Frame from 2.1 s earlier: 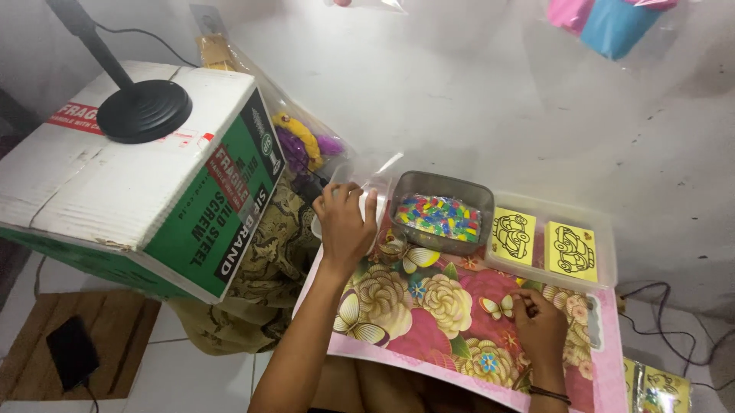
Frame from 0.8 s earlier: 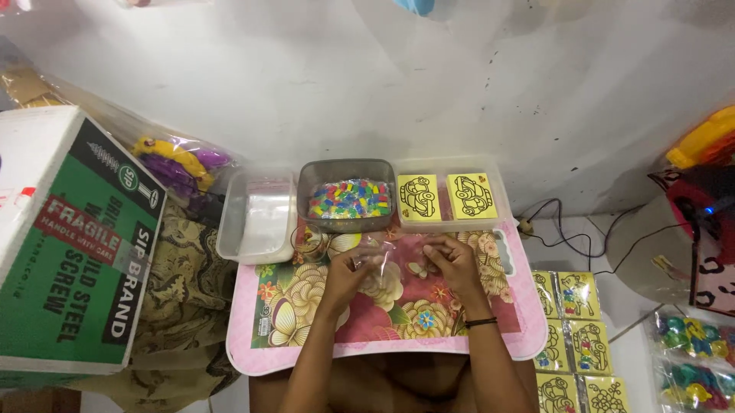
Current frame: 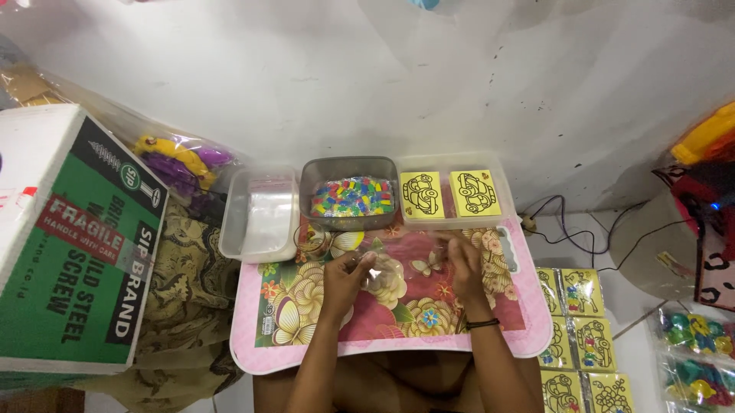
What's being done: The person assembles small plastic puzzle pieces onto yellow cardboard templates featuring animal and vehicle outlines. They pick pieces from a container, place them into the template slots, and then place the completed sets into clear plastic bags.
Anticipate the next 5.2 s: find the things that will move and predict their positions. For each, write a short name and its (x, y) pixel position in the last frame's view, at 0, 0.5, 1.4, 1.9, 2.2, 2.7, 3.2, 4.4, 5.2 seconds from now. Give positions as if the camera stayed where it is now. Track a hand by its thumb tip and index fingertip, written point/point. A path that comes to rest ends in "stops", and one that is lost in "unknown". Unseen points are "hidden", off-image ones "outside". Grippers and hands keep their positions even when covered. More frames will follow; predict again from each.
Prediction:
yellow card with car outline: (475, 193) (475, 193) (470, 183) (468, 196) (455, 233) (443, 237) (451, 236) (436, 249) (413, 256)
left hand: (374, 257)/(374, 265) (359, 252)/(365, 255) (356, 253)/(363, 257) (359, 254)/(364, 257) (360, 255)/(364, 259) (363, 256)/(367, 259) (365, 257)/(366, 259) (382, 265)/(383, 261) (387, 272)/(383, 256)
right hand: (454, 239)/(433, 235) (455, 199)/(471, 190) (472, 196)/(470, 201) (489, 196)/(484, 190) (483, 240)/(481, 225) (455, 254)/(476, 230) (466, 255)/(483, 236) (463, 256)/(471, 241) (442, 254)/(445, 246)

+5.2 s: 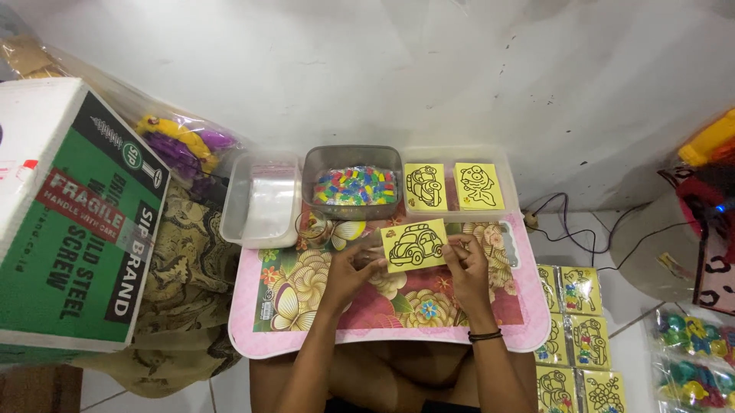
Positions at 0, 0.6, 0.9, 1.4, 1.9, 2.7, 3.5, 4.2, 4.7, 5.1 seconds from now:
yellow card with car outline: (415, 245) (399, 252) (387, 258) (384, 255) (381, 252) (381, 251) (380, 251) (375, 247) (379, 254) (383, 258)
small strip packet of colored pieces: hidden hidden hidden hidden hidden (348, 178) (379, 168) (446, 230) (418, 240) (398, 244)
left hand: (389, 261)/(385, 245) (387, 258)/(379, 235) (385, 261)/(378, 239) (382, 258)/(376, 242) (378, 253)/(371, 243) (380, 252)/(374, 242) (381, 254)/(375, 243) (375, 249)/(367, 243) (378, 257)/(370, 245) (381, 261)/(376, 248)
right hand: (445, 244)/(447, 237) (434, 255)/(432, 246) (426, 262)/(421, 251) (434, 260)/(425, 263) (414, 189)/(407, 183) (363, 195)/(357, 187) (393, 169)/(377, 144) (461, 229)/(457, 218) (416, 242)/(420, 220) (406, 252)/(408, 241)

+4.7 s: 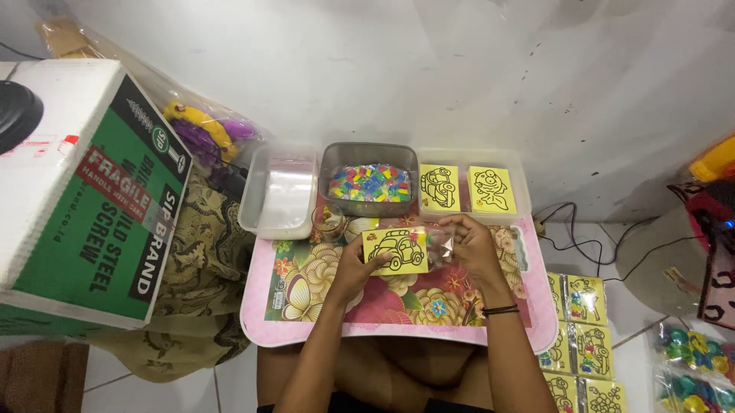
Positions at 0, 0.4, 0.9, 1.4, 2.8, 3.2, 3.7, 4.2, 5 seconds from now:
clear plastic bag: (407, 250) (409, 256) (412, 264) (419, 267) (403, 250) (402, 254) (411, 249) (391, 264) (403, 251)
yellow card with car outline: (395, 251) (399, 256) (402, 264) (409, 267) (393, 252) (396, 253) (401, 252) (388, 264) (394, 251)
small strip packet of colored pieces: (434, 240) (414, 244) (403, 250) (406, 251) (379, 235) (379, 234) hidden hidden (381, 237)
left hand: (395, 254)/(387, 242) (397, 258)/(392, 246) (398, 249)/(394, 261) (400, 259)/(398, 267) (378, 238)/(381, 246) (382, 241)/(384, 250) (379, 255)/(383, 250) (380, 251)/(382, 258) (386, 241)/(384, 254)
right hand: (432, 242)/(437, 221) (421, 251)/(423, 240) (415, 258)/(414, 243) (420, 254)/(421, 250) (424, 175)/(418, 169) (369, 206)/(356, 199) (343, 233)/(343, 230) (336, 231)/(336, 229) (493, 220)/(496, 221)

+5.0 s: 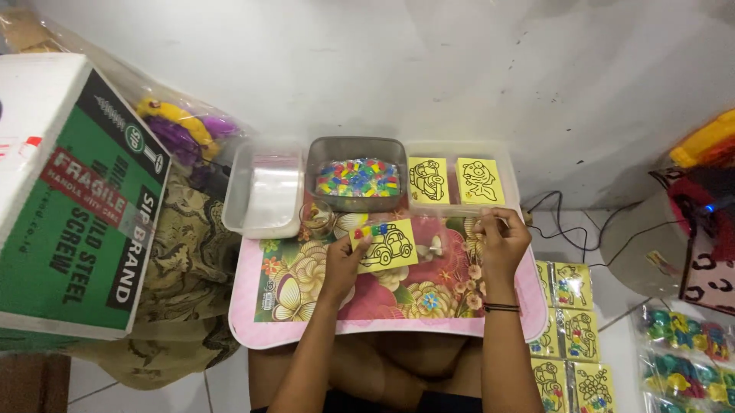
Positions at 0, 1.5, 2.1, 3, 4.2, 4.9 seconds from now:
thin small stick: (469, 215) (456, 232) (450, 230) (432, 222) hidden hidden
left hand: (376, 235)/(375, 248) (362, 233)/(369, 238) (364, 234)/(369, 238) (372, 234)/(374, 245) (387, 248)/(377, 238) (387, 247)/(377, 237)
right hand: (483, 211)/(486, 211) (467, 245)/(465, 245) (458, 238)/(459, 234) (424, 249)/(424, 238) (410, 243)/(418, 233) (414, 240)/(389, 243)

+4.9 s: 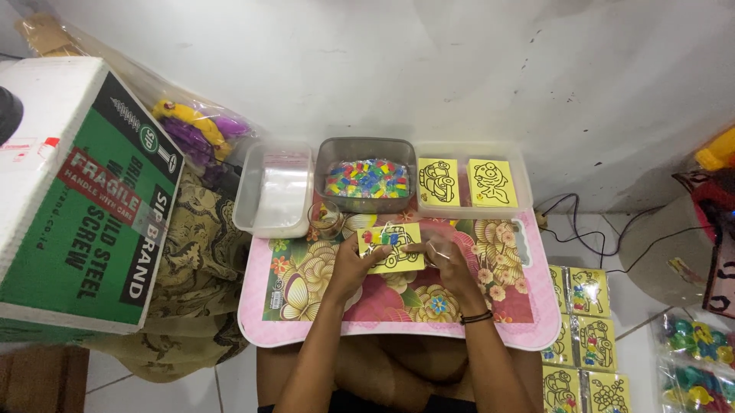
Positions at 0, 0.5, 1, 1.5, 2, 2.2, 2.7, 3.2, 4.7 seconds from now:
clear plastic bag: (401, 248) (399, 233) (410, 253) (409, 253) (404, 248) (404, 248) (403, 249) (405, 252) (405, 265)
yellow card with car outline: (392, 248) (390, 237) (409, 262) (407, 263) (404, 258) (403, 257) (403, 259) (405, 260) (405, 268)
small strip packet of colored pieces: (382, 239) (380, 232) (403, 269) (403, 270) (400, 266) (399, 265) (398, 267) (400, 268) (399, 274)
left hand: (394, 249)/(385, 239) (382, 239)/(382, 235) (387, 245)/(382, 221) (386, 246)/(378, 218) (388, 248)/(375, 216) (383, 246)/(369, 217) (382, 246)/(369, 218) (386, 248)/(376, 217) (381, 241)/(384, 240)
right hand: (422, 242)/(396, 245) (424, 254)/(446, 211) (431, 243)/(459, 208) (431, 243)/(438, 215) (424, 245)/(435, 216) (424, 246)/(436, 218) (422, 248)/(436, 217) (423, 248)/(428, 221) (423, 245)/(426, 244)

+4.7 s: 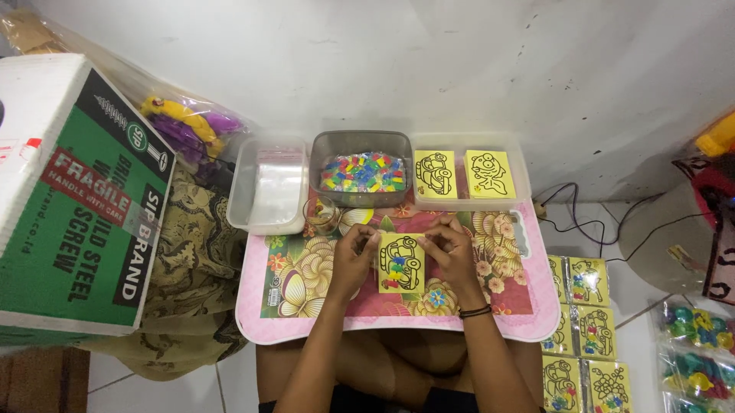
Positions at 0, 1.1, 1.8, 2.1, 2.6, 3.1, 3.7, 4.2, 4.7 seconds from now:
clear plastic bag: (402, 260) (408, 251) (408, 245) (434, 243) (629, 318) (705, 411) outside outside outside
yellow card with car outline: (402, 263) (408, 252) (408, 245) (434, 243) (629, 318) (705, 411) outside outside outside
small strip packet of colored pieces: (396, 270) (403, 260) (402, 253) (429, 250) (620, 326) (692, 412) outside outside hidden
left hand: (377, 236)/(380, 236) (389, 249)/(388, 249) (388, 243)/(389, 244) (382, 240)/(389, 242) (389, 246)/(393, 249) (397, 245)/(399, 249) stops
right hand: (420, 239)/(423, 239) (431, 232)/(431, 220) (425, 236)/(428, 236) (454, 234)/(455, 236) (666, 320)/(663, 320) outside outside outside outside

